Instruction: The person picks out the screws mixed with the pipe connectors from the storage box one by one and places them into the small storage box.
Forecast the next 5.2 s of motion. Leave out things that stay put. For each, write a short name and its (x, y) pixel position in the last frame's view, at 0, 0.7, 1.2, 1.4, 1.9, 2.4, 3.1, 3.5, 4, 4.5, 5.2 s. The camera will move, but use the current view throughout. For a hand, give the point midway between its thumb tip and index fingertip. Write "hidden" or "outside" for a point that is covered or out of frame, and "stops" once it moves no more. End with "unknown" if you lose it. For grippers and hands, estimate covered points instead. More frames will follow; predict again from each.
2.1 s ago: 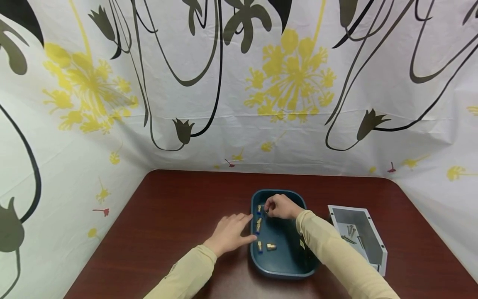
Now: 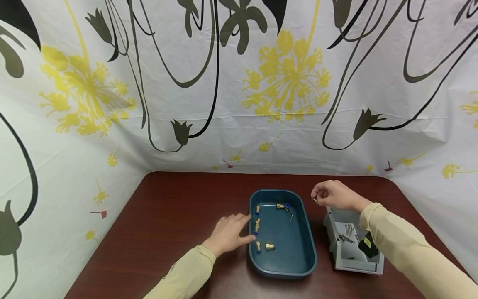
small metal screw: (314, 199) (338, 204) (348, 208) (349, 210) hidden hidden hidden hidden hidden hidden hidden
right hand: (320, 200) (342, 203) (350, 210) (352, 210) (346, 204) (308, 197) (286, 208) (287, 211) (289, 215) stops

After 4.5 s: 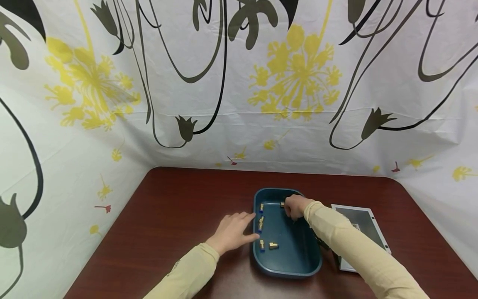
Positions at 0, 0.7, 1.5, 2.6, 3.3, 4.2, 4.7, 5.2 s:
small metal screw: hidden hidden hidden hidden hidden hidden (299, 207) (315, 198)
right hand: (297, 217) (297, 214) (301, 216) (301, 222) (302, 216) (306, 212) (308, 207) (322, 200)

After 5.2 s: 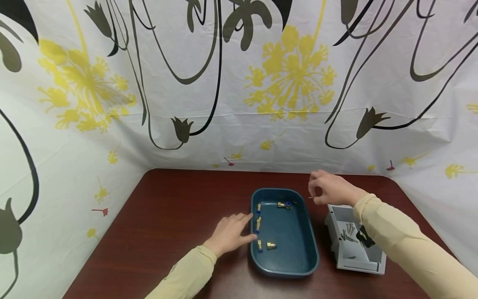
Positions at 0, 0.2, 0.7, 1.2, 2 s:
small metal screw: (311, 198) (314, 196) (325, 195) (337, 202) hidden
right hand: (319, 200) (322, 198) (331, 198) (344, 206) unknown

